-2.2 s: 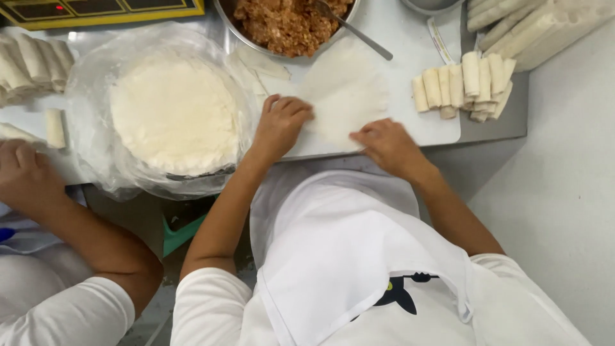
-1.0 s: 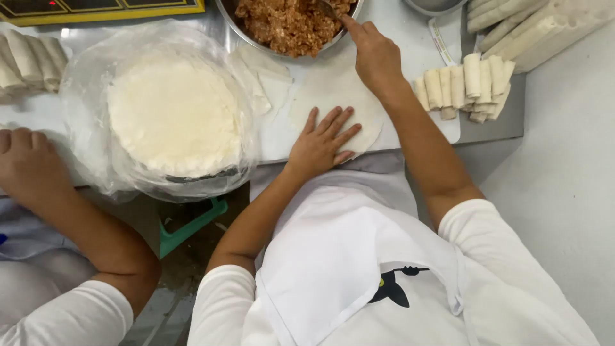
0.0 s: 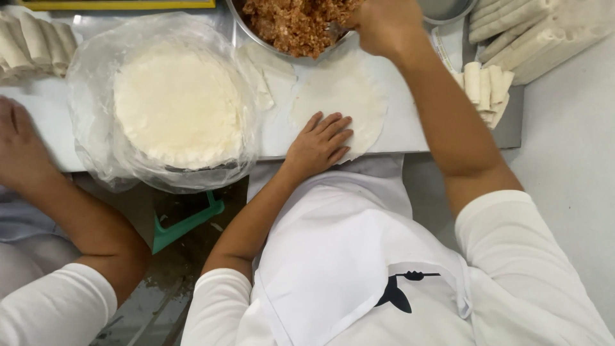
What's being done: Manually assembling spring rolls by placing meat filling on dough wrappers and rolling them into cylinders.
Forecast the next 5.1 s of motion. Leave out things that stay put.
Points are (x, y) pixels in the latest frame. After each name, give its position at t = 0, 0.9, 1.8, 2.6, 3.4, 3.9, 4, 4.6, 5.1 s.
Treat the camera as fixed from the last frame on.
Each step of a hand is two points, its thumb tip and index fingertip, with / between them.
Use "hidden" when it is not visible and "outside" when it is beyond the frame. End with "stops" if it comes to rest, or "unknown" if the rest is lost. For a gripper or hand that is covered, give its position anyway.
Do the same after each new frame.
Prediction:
metal fork: (340, 29) (375, 135) (355, 44) stops
spring roll wrapper: (339, 104) (339, 104) (351, 99) (341, 100) (355, 96) (345, 94) (345, 91) (340, 122) (340, 127)
left hand: (350, 147)/(351, 133) (343, 150)/(345, 111) (341, 115)/(347, 103) (339, 134)/(339, 128) (334, 127)/(345, 120) (334, 132)/(345, 119) (333, 132)/(349, 115) (329, 157)/(338, 147) (328, 155)/(339, 141)
right hand: (371, 22)/(349, 25) (403, 140)/(396, 138) (370, 114)/(367, 93) (347, 130)/(348, 126) (349, 133)/(345, 125) (350, 131)/(344, 126) (350, 131)/(344, 127) (345, 125)/(342, 86) (328, 111)/(329, 72)

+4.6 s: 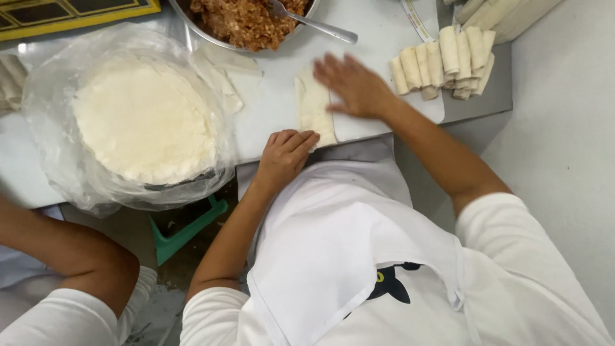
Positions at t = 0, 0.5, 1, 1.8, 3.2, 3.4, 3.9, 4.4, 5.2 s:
spring roll wrapper: (315, 109) (316, 114) (317, 109) (314, 100) (315, 96) (315, 95) (314, 93) (312, 76) (325, 120)
left hand: (309, 147)/(317, 136) (307, 146)/(317, 130) (305, 143)/(320, 132) (314, 143)/(317, 130) (317, 118)/(318, 107) (313, 118)/(316, 108) (304, 107)/(302, 103) (312, 95)/(304, 69) (315, 123)/(317, 115)
right hand: (321, 111)/(312, 70) (302, 99)/(297, 56) (319, 104)/(312, 63) (323, 131)/(314, 110) (317, 123)/(319, 108) (319, 119)/(319, 109) (321, 110)/(323, 99) (319, 97)/(318, 69) (330, 123)/(328, 112)

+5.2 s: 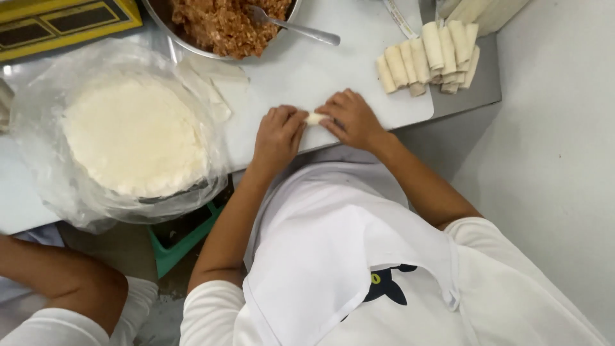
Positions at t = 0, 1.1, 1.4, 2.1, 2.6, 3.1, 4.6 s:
spring roll wrapper: hidden hidden (178, 112) (289, 86) (290, 85) (308, 99) (323, 92)
left hand: (305, 122)/(307, 114) (195, 145)/(187, 131) (200, 140)/(185, 123) (330, 111)/(321, 95) (320, 112)/(315, 96) (299, 113)/(293, 78) (179, 108)/(186, 123)
right hand: (320, 121)/(317, 111) (332, 120)/(331, 107) (301, 132)/(297, 98) (326, 106)/(334, 68) (325, 108)/(335, 74) (326, 112)/(322, 107) (352, 56)/(359, 44)

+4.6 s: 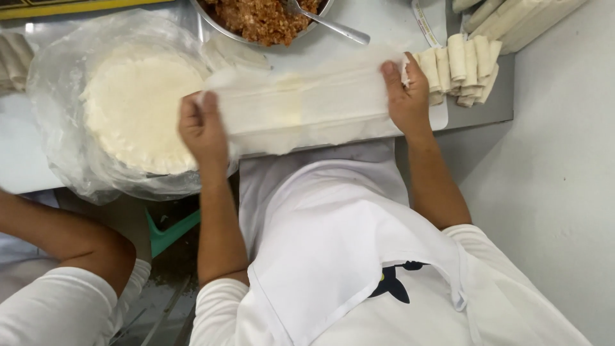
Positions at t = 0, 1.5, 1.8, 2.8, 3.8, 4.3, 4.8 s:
metal fork: (329, 24) (329, 24) (329, 24) outside (316, 36) (350, 124) hidden
spring roll wrapper: (348, 96) (322, 103) (317, 107) (320, 99) stops
spring roll wrapper: (250, 108) (154, 113) stops
left hand: (208, 94)/(212, 109) (275, 132)/(283, 129) (276, 136)/(283, 131) (252, 62)/(247, 48) (256, 47)/(258, 50) (333, 141)/(334, 122) (315, 143)/(330, 143)
right hand: (384, 64)/(389, 54) (384, 9)/(379, 26) (309, 83)/(313, 42) outside (343, 37)/(330, 31) (375, 122)/(365, 121) unknown

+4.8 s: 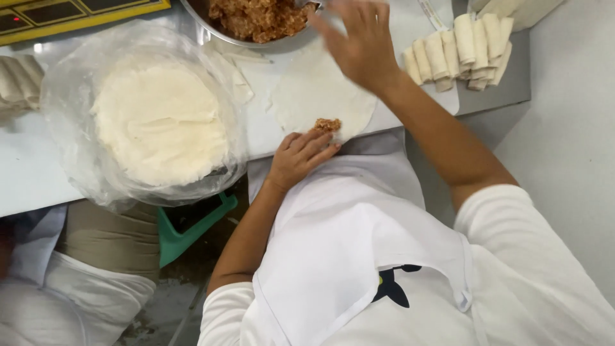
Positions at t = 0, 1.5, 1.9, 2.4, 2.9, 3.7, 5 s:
spring roll wrapper: (322, 96) (318, 89) (321, 89) (327, 86) (324, 83) (326, 112) (326, 100)
left hand: (322, 141)/(337, 141) (304, 126)/(303, 113) (304, 125)/(306, 121) (300, 123)/(303, 111) (320, 126)/(324, 113) (313, 143)/(327, 136) (323, 125)/(327, 121)

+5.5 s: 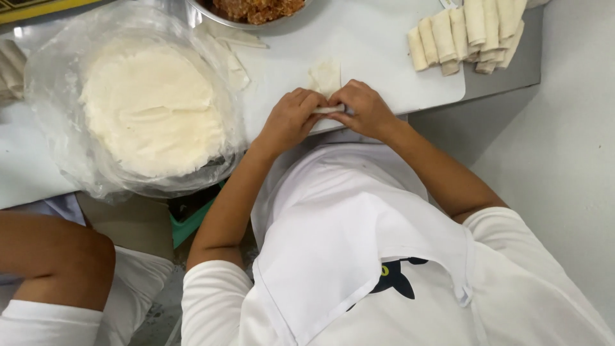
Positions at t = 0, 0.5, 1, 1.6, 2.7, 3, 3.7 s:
spring roll wrapper: (327, 92) (326, 78) (328, 65) (420, 48) hidden hidden hidden
spring roll wrapper: (152, 111) (152, 111) (152, 111) (152, 111) (319, 106) (351, 51) (318, 75)
left hand: (327, 110)/(327, 101) (314, 70)/(311, 73) (323, 73)/(317, 47) (285, 90)/(277, 65) (214, 72)/(277, 60) (308, 56)/(309, 23) (306, 128)/(300, 122)
right hand: (325, 114)/(329, 99) (335, 70)/(335, 65) (324, 73)/(328, 43) (412, 62)/(424, 49) (339, 85)/(340, 62) (385, 78)/(378, 49) (325, 37)/(322, 22)

